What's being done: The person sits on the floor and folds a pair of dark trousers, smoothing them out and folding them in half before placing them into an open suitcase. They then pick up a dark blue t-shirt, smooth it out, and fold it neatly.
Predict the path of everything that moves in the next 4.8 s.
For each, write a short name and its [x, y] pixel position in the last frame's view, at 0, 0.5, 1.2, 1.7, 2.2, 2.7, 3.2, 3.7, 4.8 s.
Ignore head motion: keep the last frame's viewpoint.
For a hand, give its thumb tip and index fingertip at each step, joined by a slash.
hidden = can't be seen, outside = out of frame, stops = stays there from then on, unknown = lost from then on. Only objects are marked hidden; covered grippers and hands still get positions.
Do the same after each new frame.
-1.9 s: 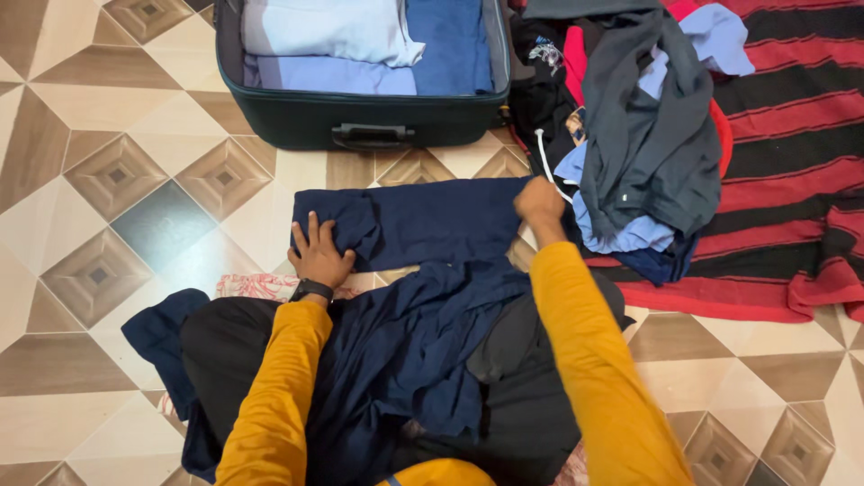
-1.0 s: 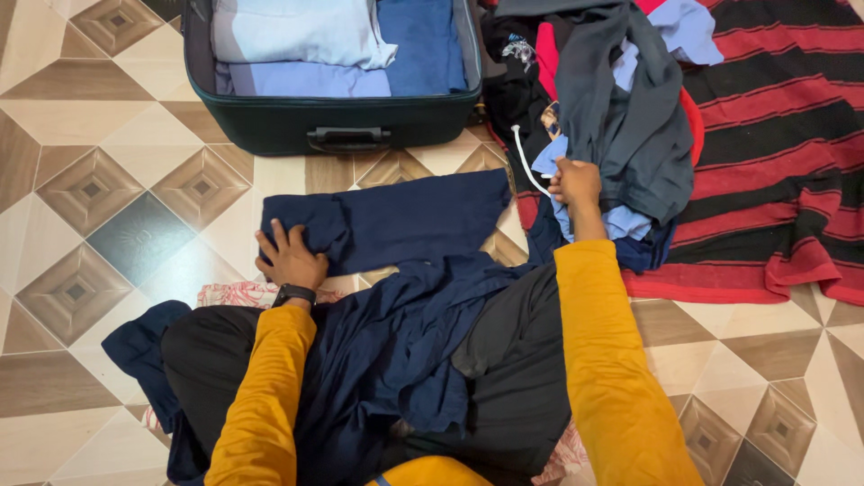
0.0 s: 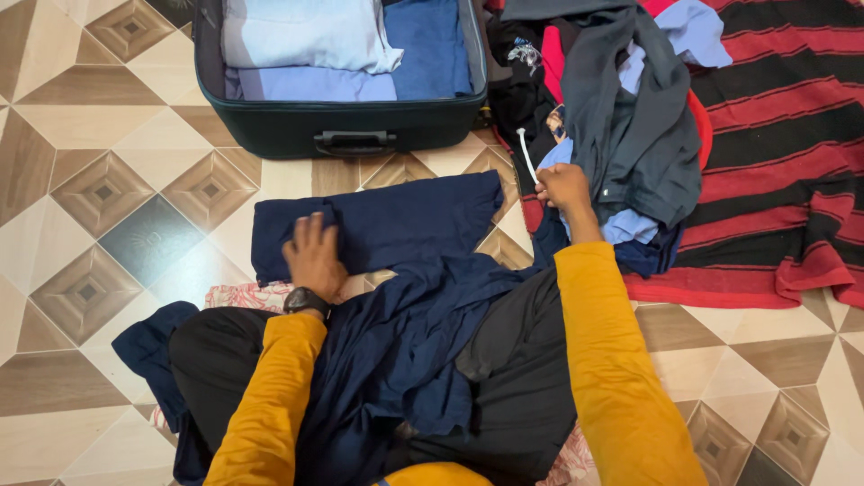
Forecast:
navy printed t-shirt: [378, 225] [384, 223] [383, 224] [383, 225] [349, 231] [344, 232] [341, 233] [335, 235] [328, 233]
left hand: [334, 264]/[334, 230] [358, 264]/[365, 247] [276, 242]/[248, 216] [311, 263]/[306, 237] [206, 231]/[161, 226] [268, 243]/[235, 232] [295, 248]/[276, 220] [274, 244]/[258, 219] [270, 242]/[249, 219]
right hand: [539, 172]/[539, 179] [453, 253]/[436, 229] [467, 234]/[469, 204] [461, 252]/[466, 211] [459, 255]/[466, 211] [467, 240]/[480, 206] [471, 237]/[489, 204] [457, 243]/[465, 207] [443, 258]/[449, 213]

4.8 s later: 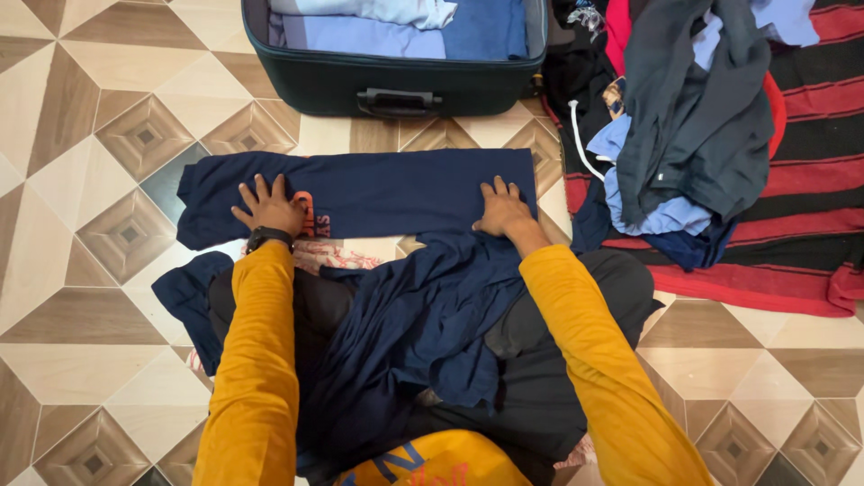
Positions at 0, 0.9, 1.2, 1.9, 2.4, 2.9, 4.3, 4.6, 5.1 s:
navy printed t-shirt: [358, 194] [355, 186] [360, 172] [355, 154] [352, 160] [354, 160] [354, 160] [357, 156] [361, 172]
left hand: [300, 199]/[280, 174] [325, 201]/[284, 165] [328, 186]/[288, 150] [324, 170]/[285, 134] [325, 170]/[283, 135] [321, 170]/[284, 141] [287, 138]/[284, 99] [272, 136]/[274, 127] [237, 228]/[233, 216]
right hand: [474, 229]/[484, 183] [478, 196]/[494, 163] [480, 187]/[497, 155] [484, 158]/[502, 135] [508, 138]/[514, 126] [521, 141]/[526, 137] [514, 206]/[503, 206] [521, 195]/[509, 195] [550, 196]/[538, 195]

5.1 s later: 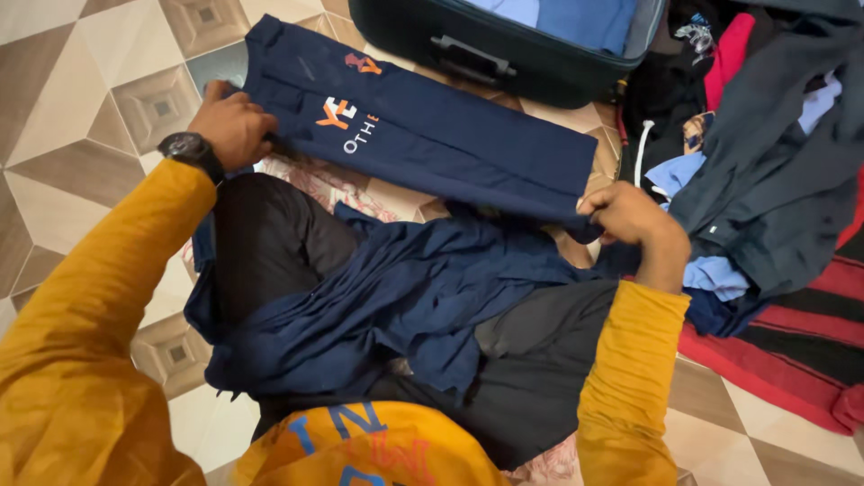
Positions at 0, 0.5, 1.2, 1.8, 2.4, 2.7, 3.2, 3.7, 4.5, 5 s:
navy printed t-shirt: [409, 132] [411, 157] [405, 154] [395, 152] [403, 154] [406, 160] [403, 167] [405, 169] stops
left hand: [267, 149]/[266, 135] [267, 166]/[250, 155] [307, 158]/[298, 136] [180, 260]/[171, 235] [325, 117]/[318, 95] [327, 177]/[314, 104] [327, 166]/[302, 123] [328, 133]/[319, 107] [330, 130]/[326, 74] [327, 130]/[325, 73]
right hand: [596, 222]/[583, 217] [560, 260]/[551, 253] [521, 237]/[528, 215] [518, 266]/[515, 245] [519, 233]/[523, 215] [501, 251]/[502, 209] [508, 265]/[507, 253] [513, 234]/[521, 214] stops

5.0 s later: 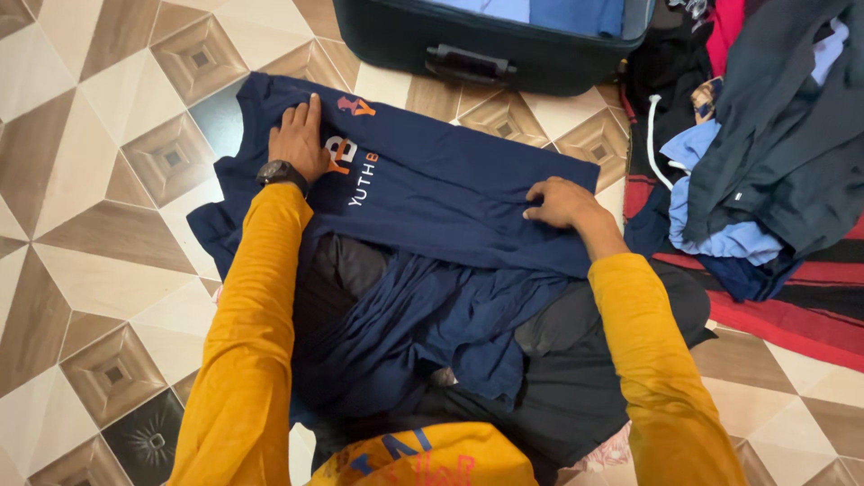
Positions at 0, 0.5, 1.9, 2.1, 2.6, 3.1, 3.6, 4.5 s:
left hand: [324, 151]/[313, 94] [314, 133]/[310, 93] [336, 159]/[304, 145] [327, 141]/[318, 134] [351, 156]/[339, 123] [351, 141]/[337, 84] [337, 142]/[310, 105] [314, 137]/[294, 95]
right hand: [527, 218]/[531, 198] [524, 209]/[534, 187] [509, 231]/[533, 193] [508, 216]/[522, 201] [550, 170]/[588, 132] [490, 210]/[497, 162] stops

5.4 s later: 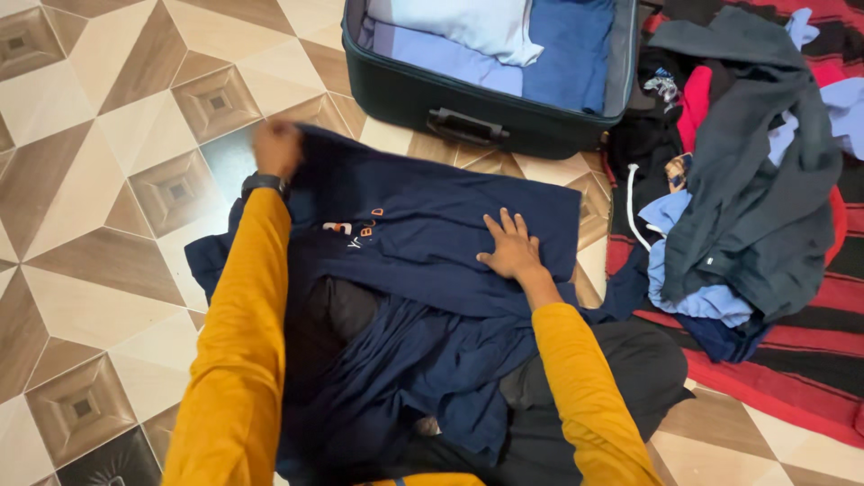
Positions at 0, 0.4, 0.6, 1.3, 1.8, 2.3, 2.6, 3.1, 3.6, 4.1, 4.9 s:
navy printed t-shirt: [402, 227] [403, 223] [399, 226] [403, 235] [402, 224] [405, 220] [405, 216] [396, 214] [410, 214] [407, 215] [412, 206]
left hand: [292, 140]/[281, 136] [336, 201]/[318, 165] [329, 193]/[298, 171] [363, 194]/[338, 156] [376, 216]/[341, 143] [374, 188]/[351, 147] [389, 218]/[363, 164] [392, 222]/[356, 155] [396, 226]/[383, 196] [392, 215]/[382, 188] [398, 233]/[392, 212]
right hand: [479, 259]/[487, 214] [479, 257]/[487, 214] [480, 255]/[493, 211] [492, 238]/[515, 214] [475, 238]/[516, 204] [466, 242]/[522, 194] [475, 239]/[523, 189] [480, 233]/[498, 209] [487, 223]/[511, 201] [453, 241]/[481, 211] [450, 240]/[474, 209]

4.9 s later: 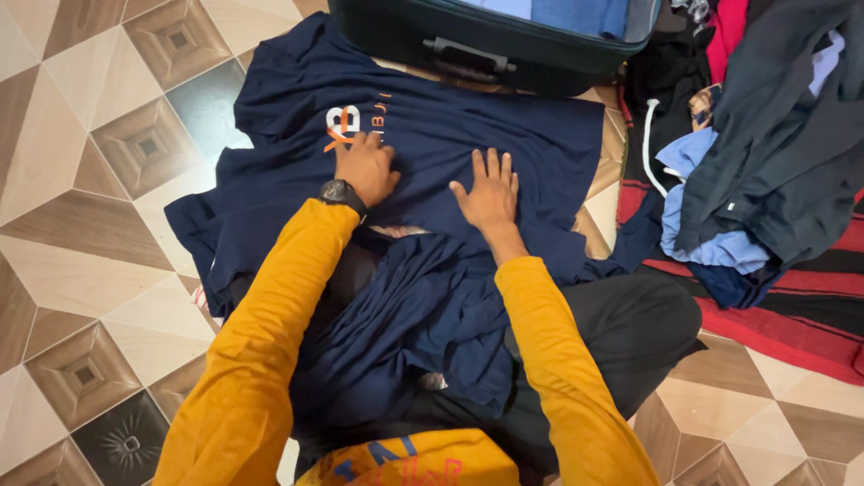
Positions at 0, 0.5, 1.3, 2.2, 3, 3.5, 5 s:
navy printed t-shirt: [409, 149] [409, 146] [411, 128] [414, 116] [472, 150] [488, 153] [510, 148]
left hand: [395, 179]/[388, 156] [401, 180]/[389, 132] [377, 198]/[357, 118] [379, 197]/[359, 119] [353, 149]/[337, 108] [369, 169]/[356, 145] [401, 202]/[393, 164]
right hand: [452, 185]/[478, 150] [433, 199]/[455, 168] [437, 204]/[478, 146] [551, 189]/[573, 129] [648, 203]/[648, 190] [668, 167]/[662, 160] [567, 197]/[581, 162]

